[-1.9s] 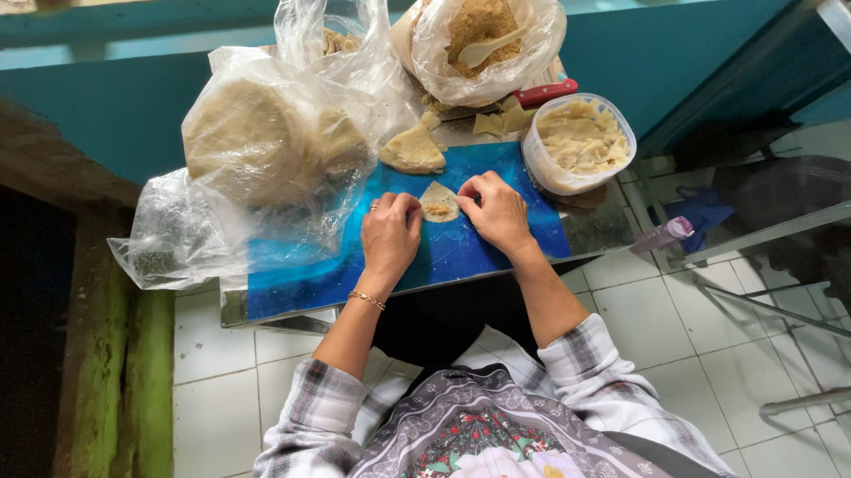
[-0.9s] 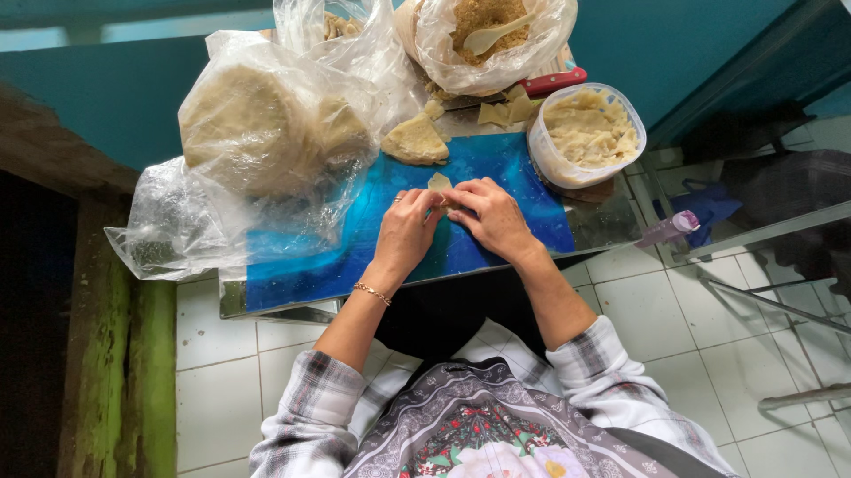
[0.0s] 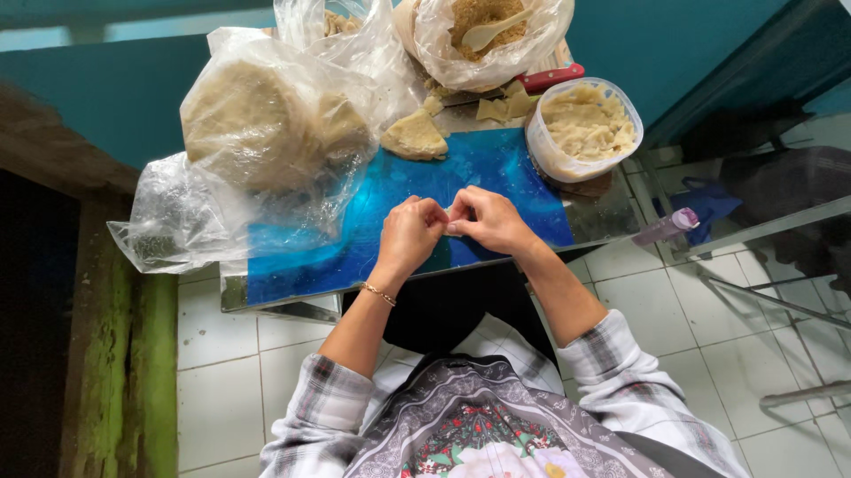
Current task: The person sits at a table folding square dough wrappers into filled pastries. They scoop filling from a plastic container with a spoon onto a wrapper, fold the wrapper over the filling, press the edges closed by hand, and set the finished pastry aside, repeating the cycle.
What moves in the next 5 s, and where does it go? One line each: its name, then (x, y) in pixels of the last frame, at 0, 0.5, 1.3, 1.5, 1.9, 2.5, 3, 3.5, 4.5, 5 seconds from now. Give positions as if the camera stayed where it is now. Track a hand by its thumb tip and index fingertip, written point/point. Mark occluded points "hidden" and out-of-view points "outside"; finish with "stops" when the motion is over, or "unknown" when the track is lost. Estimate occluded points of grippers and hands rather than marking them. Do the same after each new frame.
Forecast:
pale triangular dough wrapper: hidden hidden hidden hidden hidden hidden hidden hidden (413, 129) (434, 121)
left hand: (445, 221)/(442, 219) (445, 231)/(440, 229) (452, 237)/(448, 238) (450, 240)/(447, 239) (451, 239)/(446, 240) (448, 246)/(444, 227) (447, 231)/(446, 222) (415, 217)/(420, 210) (398, 164)/(402, 144) (397, 169)/(401, 150)
right hand: (450, 228)/(456, 219) (449, 230)/(450, 225) (575, 171)/(584, 157) (514, 220)/(496, 200) (492, 222)/(460, 211) (460, 234)/(462, 229) (461, 224)/(457, 214) (432, 124)/(435, 124) (416, 134)/(421, 130) (441, 97)/(437, 97)

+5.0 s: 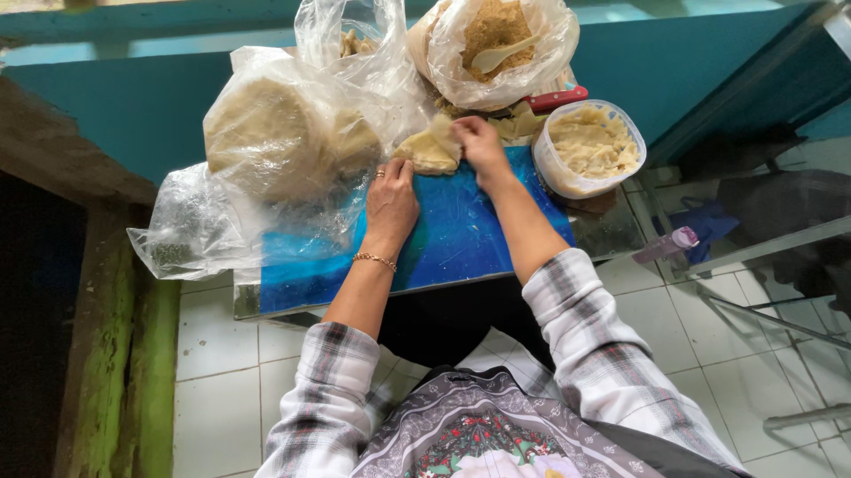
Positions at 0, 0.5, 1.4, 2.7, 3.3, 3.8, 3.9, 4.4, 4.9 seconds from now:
pale triangular dough wrapper: (441, 138) (460, 178) (460, 222) stops
small torn dough wrapper: hidden hidden (422, 147) (451, 238) (453, 240) (461, 240) stops
left hand: (405, 183)/(410, 165) (406, 184)/(413, 164) (418, 191)/(426, 167) (432, 246)/(437, 234) (438, 252)/(440, 245) (437, 255)/(440, 242) (437, 258)/(440, 244) (435, 250)/(438, 244) (437, 250)/(437, 242)
right hand: (449, 115)/(445, 115) (474, 184)/(471, 185) (433, 151)/(436, 148) (469, 257)/(461, 244) (468, 253)/(450, 236) (550, 203)/(555, 172) (578, 193)/(586, 172) (573, 199)/(578, 189) (496, 221)/(472, 207)

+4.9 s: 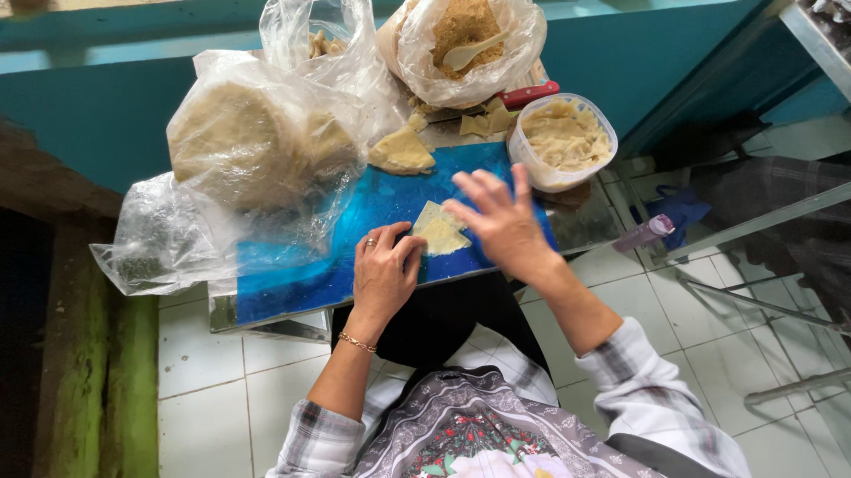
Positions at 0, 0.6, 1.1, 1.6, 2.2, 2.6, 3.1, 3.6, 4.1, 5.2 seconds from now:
cream plastic spoon: (471, 52) (471, 52) (471, 52) (471, 52) (471, 52) (467, 62) (474, 52) (482, 53) (463, 219) (463, 185)
right hand: (477, 219)/(451, 205) (450, 217)/(429, 205) (517, 179)/(506, 154) (563, 190)/(560, 175) (540, 125)/(538, 114) (490, 44)/(488, 46) (503, 34)/(498, 49) (511, 48)/(504, 53) (485, 207)/(482, 209) (489, 180)/(482, 188)

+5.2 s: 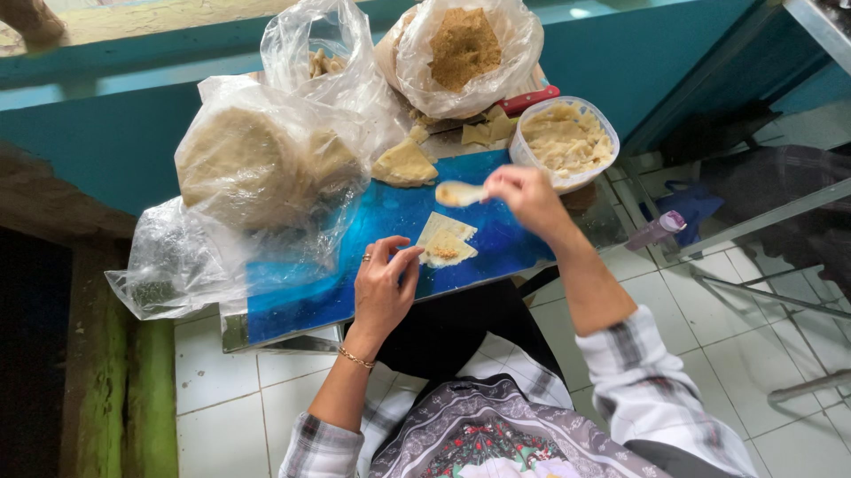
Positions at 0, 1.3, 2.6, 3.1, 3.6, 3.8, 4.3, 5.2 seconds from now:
small torn dough wrapper: (447, 251) (445, 248) (445, 248) (439, 252) (454, 253) (456, 264) stops
cream plastic spoon: (467, 194) (459, 65) stops
left hand: (415, 261)/(419, 250) (423, 254)/(416, 254) (422, 252)/(429, 243) (416, 252)/(421, 248) (417, 254)/(420, 249) (415, 254)/(416, 244) (451, 271)/(445, 273) (451, 278)/(448, 281)
right hand: (493, 187)/(487, 195) (463, 250)/(468, 245) (448, 270)/(443, 257) (449, 260)/(441, 251) (467, 262)/(461, 258) (464, 279)/(460, 274) stops

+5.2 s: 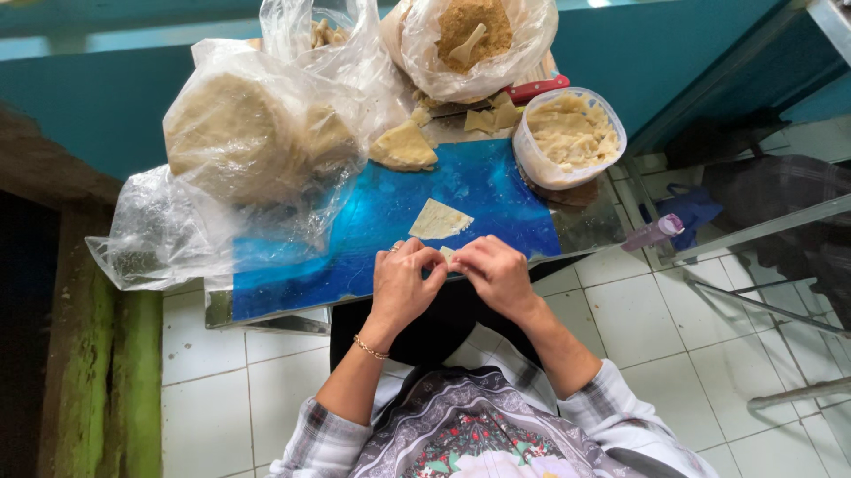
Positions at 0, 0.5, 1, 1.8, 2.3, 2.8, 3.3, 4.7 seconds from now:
small torn dough wrapper: (447, 256) (445, 255) (450, 257) (452, 263) (443, 258) (442, 258) (433, 224) hidden
left hand: (444, 267)/(440, 270) (442, 270)/(444, 266) (442, 264)/(440, 262) (442, 264)/(441, 261) (440, 270)/(438, 253) (443, 260)/(438, 243) (420, 222)/(419, 223) (417, 245)/(412, 240)
right hand: (454, 266)/(459, 259) (452, 258)/(454, 256) (560, 176)/(565, 163) (475, 258)/(443, 245) (455, 269)/(456, 262) (457, 268)/(453, 248) (442, 225)/(441, 217) (491, 20)/(487, 28)

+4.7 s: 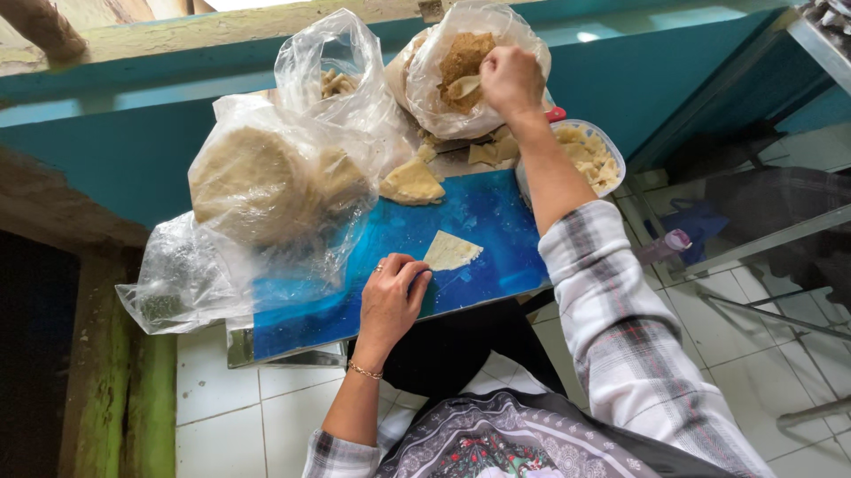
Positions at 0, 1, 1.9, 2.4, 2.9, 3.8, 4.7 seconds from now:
cream plastic spoon: (468, 85) (467, 238) (465, 237) (472, 219) (468, 91) hidden hidden
left hand: (428, 275)/(423, 270) (436, 256)/(441, 243) (444, 265)/(449, 254) (433, 265)/(440, 249) (428, 259)/(420, 257) (429, 256)/(420, 254) (439, 256)/(434, 250)
right hand: (487, 59)/(484, 67) (486, 223)/(480, 224) (486, 223)/(481, 221) (495, 205)/(488, 206) (480, 57)/(483, 59) (463, 252)/(468, 245) (463, 257)/(460, 246)

